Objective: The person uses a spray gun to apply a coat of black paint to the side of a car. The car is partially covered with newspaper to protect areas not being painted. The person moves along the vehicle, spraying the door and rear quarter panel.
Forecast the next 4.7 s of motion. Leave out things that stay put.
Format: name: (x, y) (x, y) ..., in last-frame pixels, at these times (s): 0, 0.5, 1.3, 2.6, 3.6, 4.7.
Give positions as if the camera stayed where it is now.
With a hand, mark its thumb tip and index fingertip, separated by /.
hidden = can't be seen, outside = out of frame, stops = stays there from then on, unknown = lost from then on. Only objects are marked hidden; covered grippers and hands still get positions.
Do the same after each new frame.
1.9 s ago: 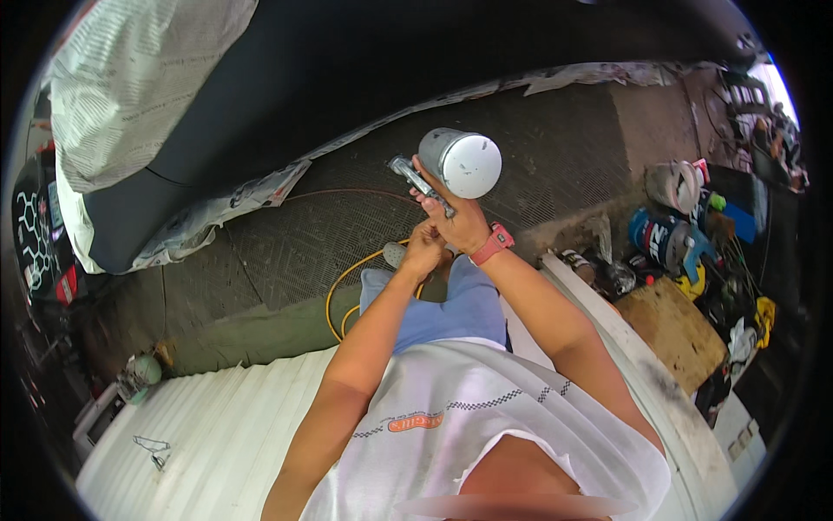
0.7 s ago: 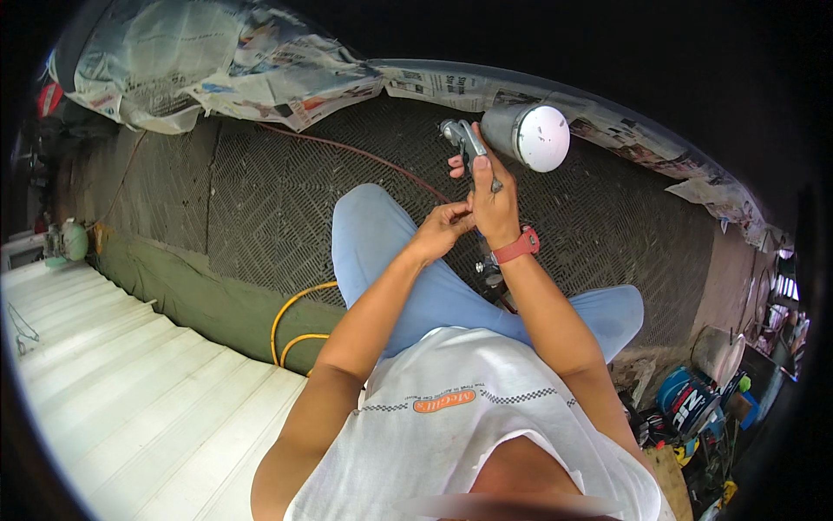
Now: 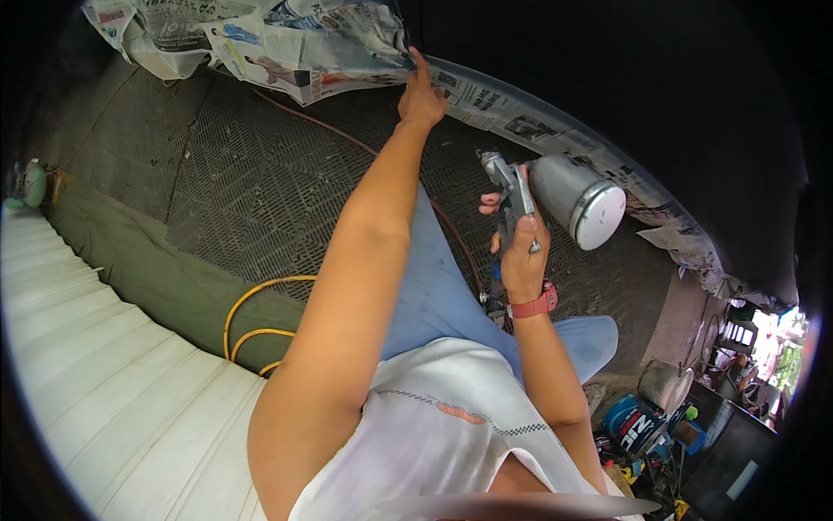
left hand: (442, 87)/(411, 45) (461, 62)/(419, 49) (422, 50)/(421, 50) (426, 49)/(431, 51) (426, 50)/(431, 51) (448, 56)/(429, 43)
right hand: (531, 212)/(521, 170) (540, 219)/(528, 173) (542, 220)/(530, 181) stops

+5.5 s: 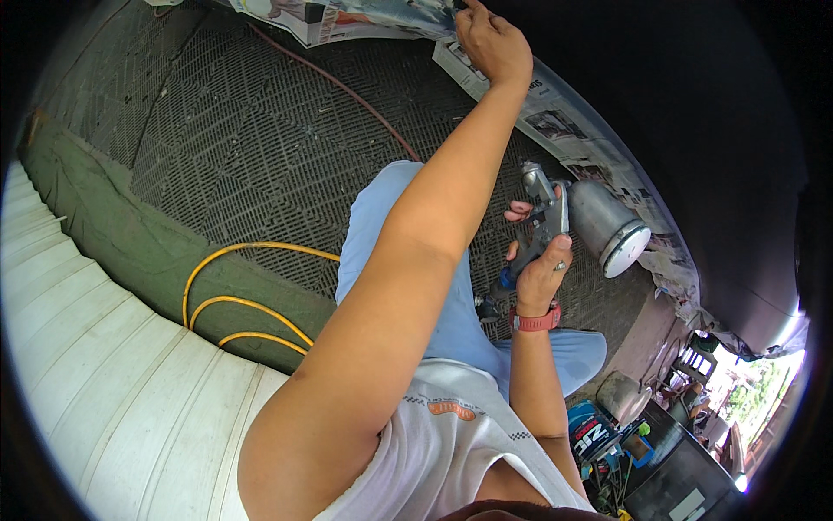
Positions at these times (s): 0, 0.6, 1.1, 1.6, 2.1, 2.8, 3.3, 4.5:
left hand: (495, 16)/outside (479, 28)/(460, 12) (472, 13)/(464, 8) (479, 14)/(468, 5) (483, 17)/(467, 7) (491, 24)/(473, 10) (499, 28)/(467, 5) (514, 2)/outside

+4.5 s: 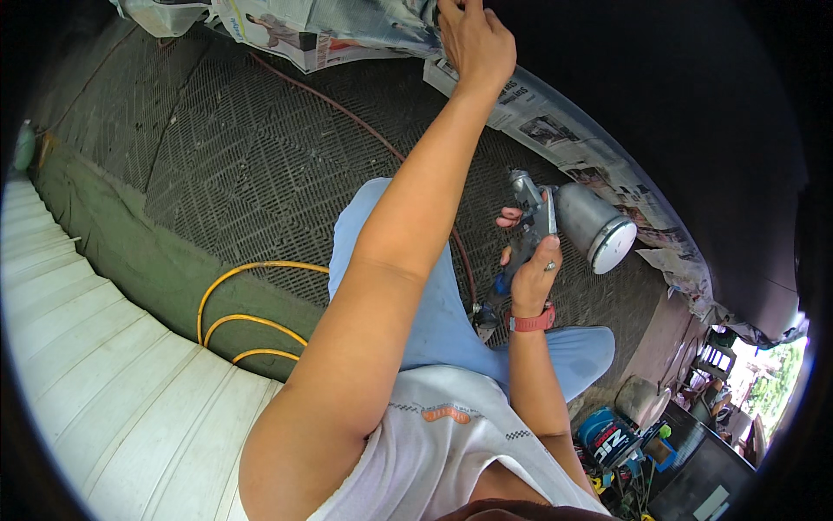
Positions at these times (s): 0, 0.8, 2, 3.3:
left hand: (487, 12)/outside (437, 36)/(442, 38) (442, 27)/(448, 31) (443, 27)/(449, 31)

